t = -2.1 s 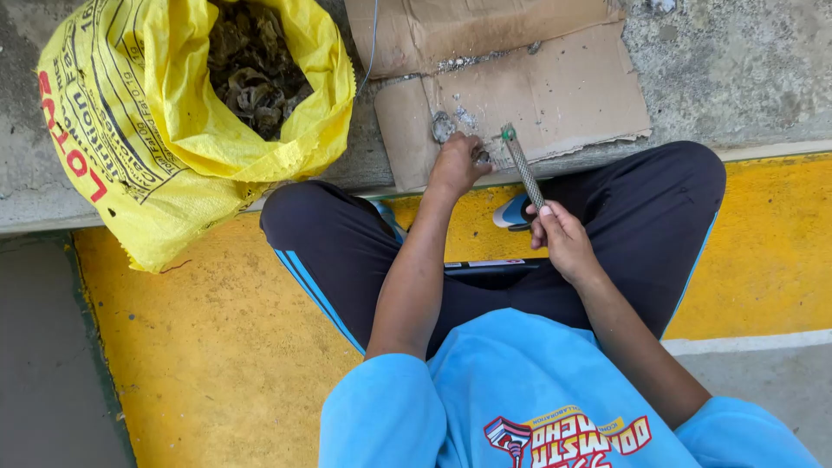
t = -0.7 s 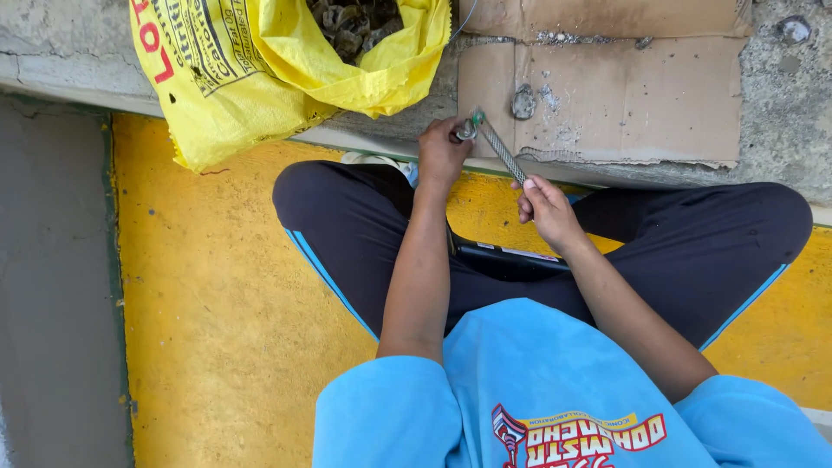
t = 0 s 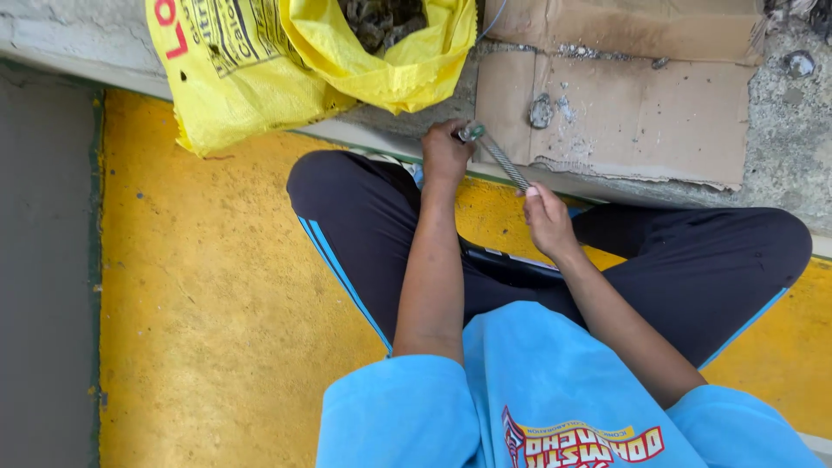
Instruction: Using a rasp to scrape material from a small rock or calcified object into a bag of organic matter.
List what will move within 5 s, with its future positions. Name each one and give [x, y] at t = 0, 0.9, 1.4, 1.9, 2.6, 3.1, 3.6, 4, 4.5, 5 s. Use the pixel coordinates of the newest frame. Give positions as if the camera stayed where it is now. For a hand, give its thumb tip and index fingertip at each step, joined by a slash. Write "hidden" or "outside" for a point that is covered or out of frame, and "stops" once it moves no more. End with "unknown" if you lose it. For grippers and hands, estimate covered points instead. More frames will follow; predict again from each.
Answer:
metal rod tool with green-tied spike: [503, 161] [527, 151] [530, 153] [535, 151] [527, 145] [521, 147] [528, 144] [505, 168] [507, 157] [508, 158]
right hand: [529, 190]/[518, 194] [544, 192]/[527, 195] [547, 192]/[530, 195] [549, 191]/[534, 197] [546, 186]/[531, 194] [540, 187]/[533, 195] [544, 186]/[530, 192] [531, 199]/[527, 204] [534, 191]/[528, 196] [529, 186]/[527, 197]

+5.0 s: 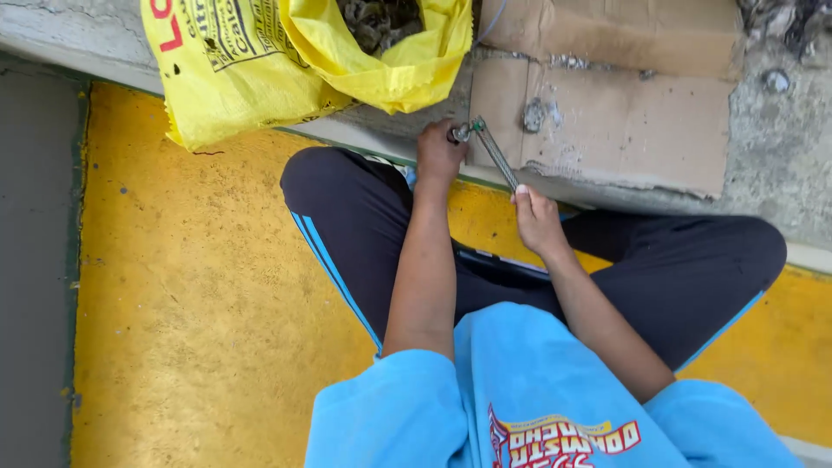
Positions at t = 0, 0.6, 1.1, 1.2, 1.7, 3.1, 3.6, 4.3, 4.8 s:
metal rod tool with green-tied spike: [501, 160] [497, 153] [508, 142] [530, 145] [520, 139] [497, 149] [494, 147] [515, 130] [508, 138]
right hand: [521, 188]/[517, 199] [513, 172]/[515, 170] [519, 171]/[520, 167] [534, 172]/[528, 166] [530, 169]/[524, 166] [510, 171]/[512, 176] [509, 173]/[510, 166] [530, 159]/[525, 155] [520, 162]/[520, 157]

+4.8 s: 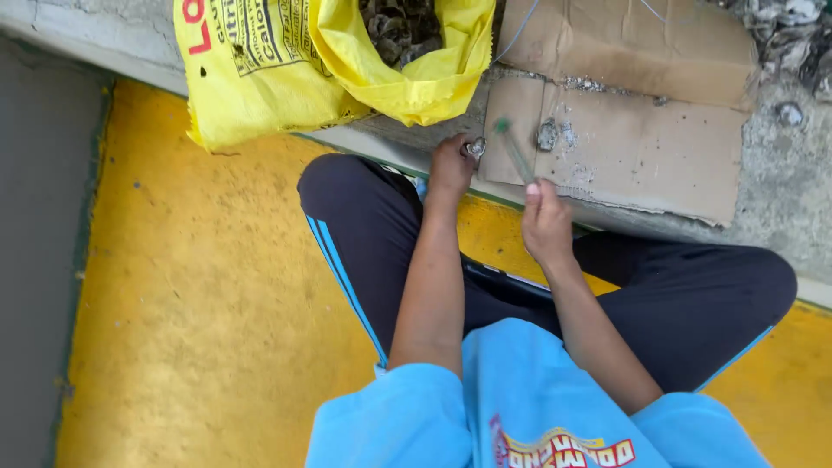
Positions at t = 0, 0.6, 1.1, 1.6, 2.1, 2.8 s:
metal rod tool with green-tied spike: [520, 162] [533, 171] [535, 182] [540, 188] [557, 186] [541, 152]
left hand: [470, 155]/[474, 135] [467, 165]/[471, 148] [470, 165]/[471, 146] [472, 161]/[470, 146] [487, 129]/[477, 137] [480, 136]/[470, 143]
right hand: [531, 186]/[530, 182] [550, 197]/[533, 206] [559, 213]/[538, 221] [565, 220]/[544, 220] [582, 219]/[557, 219] [538, 182]/[545, 173]

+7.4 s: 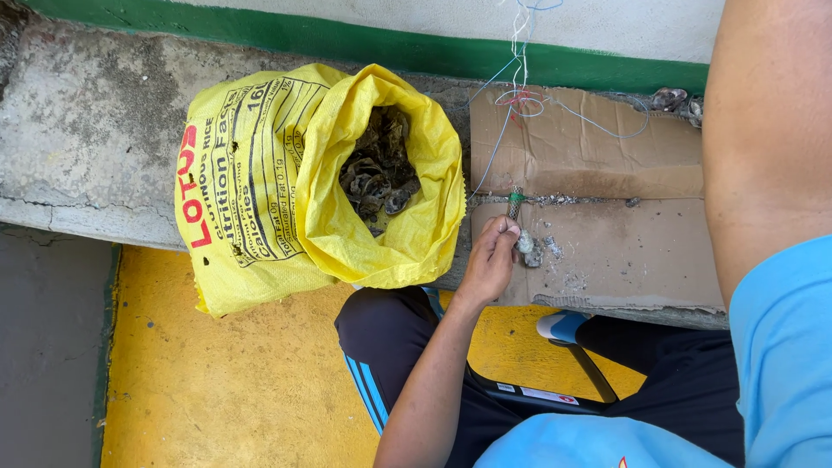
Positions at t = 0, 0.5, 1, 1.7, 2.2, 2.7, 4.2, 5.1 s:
metal rod tool with green-tied spike: [512, 216] [511, 212] [485, 235] [514, 250] [769, 316] [750, 350] [761, 367] [606, 305]
small oyster shell: [525, 242] [524, 237] [502, 229] [526, 258] [504, 282] [484, 274] [504, 274] [526, 277]
left hand: [512, 232]/[518, 240] [512, 225]/[515, 233] [493, 223]/[496, 231] [508, 257]/[518, 251] [495, 280]/[499, 272] [476, 273]/[478, 269] [498, 271]/[501, 266] [521, 273]/[530, 267]

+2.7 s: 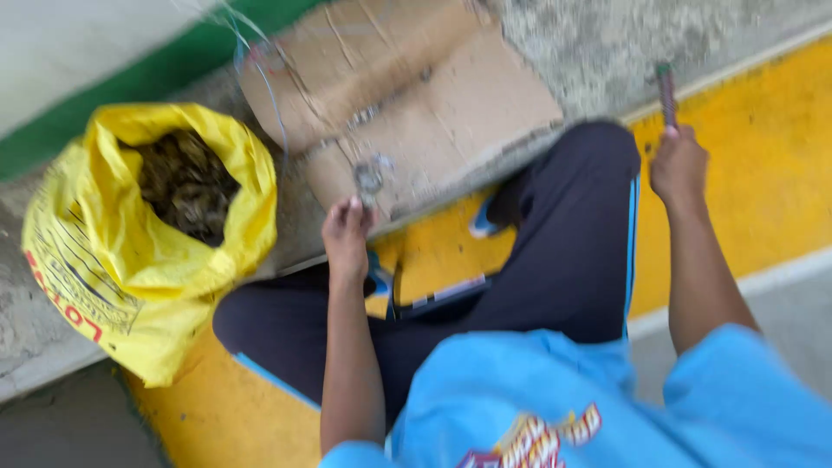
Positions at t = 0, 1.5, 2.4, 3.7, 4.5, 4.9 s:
metal rod tool with green-tied spike: [668, 104] [685, 113] [478, 158] [493, 144] [481, 159] [484, 154]
small oyster shell: [365, 202] [379, 191] [410, 180] hidden hidden hidden
round grey oyster shell: [368, 177] [368, 177] [368, 177] [368, 177] [380, 152] [381, 179]
left hand: [355, 205]/[359, 201] [369, 192]/[374, 186] [402, 180]/[410, 169] [262, 145]/[238, 134] [359, 159]/[389, 130] [368, 198]/[382, 146]
right hand: [674, 128]/[673, 135] [682, 133]/[667, 144] [493, 179]/[487, 184] [513, 162]/[507, 167] [500, 172]/[490, 183] [504, 168]/[492, 179]

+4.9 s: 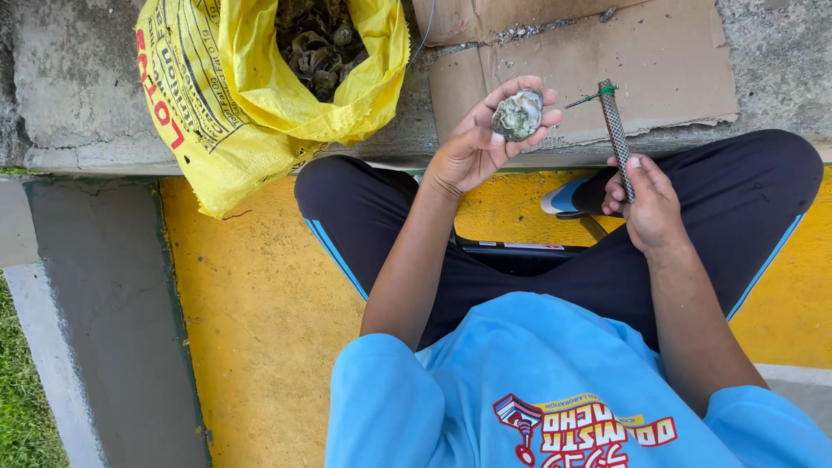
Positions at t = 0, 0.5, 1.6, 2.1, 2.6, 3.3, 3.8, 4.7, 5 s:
metal rod tool with green-tied spike: [618, 135] [605, 139] [537, 146] [543, 151] [540, 154] [534, 159] [539, 153] [529, 154] [542, 146]
round grey oyster shell: [517, 116] [505, 100] [507, 124] [504, 127] [501, 126] [495, 131] [502, 127] stops
left hand: [502, 129]/[535, 80] [517, 122]/[503, 81] [514, 141]/[500, 109] [506, 150]/[493, 111] [507, 151]/[486, 116] [498, 162]/[479, 118] [497, 147]/[502, 109] [511, 140]/[491, 119] [511, 141]/[490, 120]
right hand: [633, 158]/[611, 166] [623, 162]/[602, 168] [553, 169]/[556, 163] [549, 181]/[553, 182] [545, 185]/[553, 179] [542, 187]/[552, 175] [548, 184]/[557, 178] [555, 174]/[559, 163] [556, 174]/[558, 166]

